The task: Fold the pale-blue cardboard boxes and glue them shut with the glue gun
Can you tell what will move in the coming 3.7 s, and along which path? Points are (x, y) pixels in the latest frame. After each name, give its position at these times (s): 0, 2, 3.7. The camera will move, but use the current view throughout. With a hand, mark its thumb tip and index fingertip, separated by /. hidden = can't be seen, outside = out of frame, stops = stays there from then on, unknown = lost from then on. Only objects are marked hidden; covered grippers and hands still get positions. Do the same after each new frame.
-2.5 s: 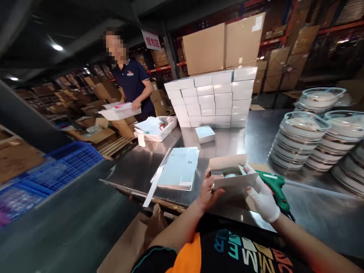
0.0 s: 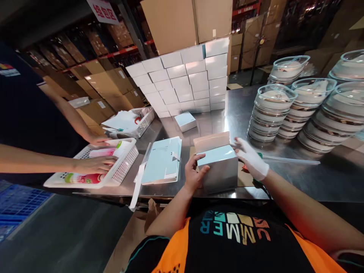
pale-blue cardboard box: (217, 163) (206, 118) (209, 120)
pale-blue cardboard box: (162, 160) (162, 160) (175, 147)
left hand: (208, 166)/(203, 156) (199, 136)/(196, 128) (166, 147)/(165, 150)
right hand: (233, 150)/(232, 143) (211, 120)/(212, 121) (216, 160)/(215, 150)

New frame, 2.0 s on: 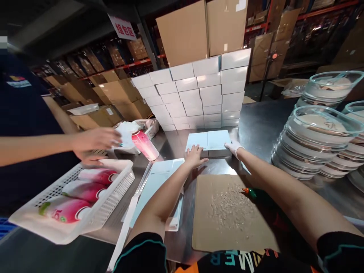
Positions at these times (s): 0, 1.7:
pale-blue cardboard box: (219, 143) (250, 197)
pale-blue cardboard box: (158, 187) (177, 184)
left hand: (207, 160)/(203, 148) (163, 190)/(162, 188)
right hand: (222, 141)/(223, 142) (236, 217)/(230, 189)

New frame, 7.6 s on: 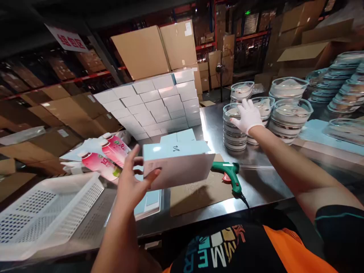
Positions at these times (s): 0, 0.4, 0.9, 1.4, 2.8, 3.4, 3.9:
pale-blue cardboard box: (177, 164) (192, 171) (205, 177) (188, 179) (196, 182) (189, 183) (192, 187)
green glue gun: (230, 173) (230, 173) (230, 173) (230, 173) (206, 181) (218, 174) (225, 169)
round clear plastic container: (234, 112) (233, 104) (202, 163) (185, 180) hidden hidden hidden
right hand: (230, 120)/(234, 110) (241, 102)/(241, 105) (211, 152)/(207, 151) (196, 181)/(193, 168) (207, 185)/(214, 187) unknown

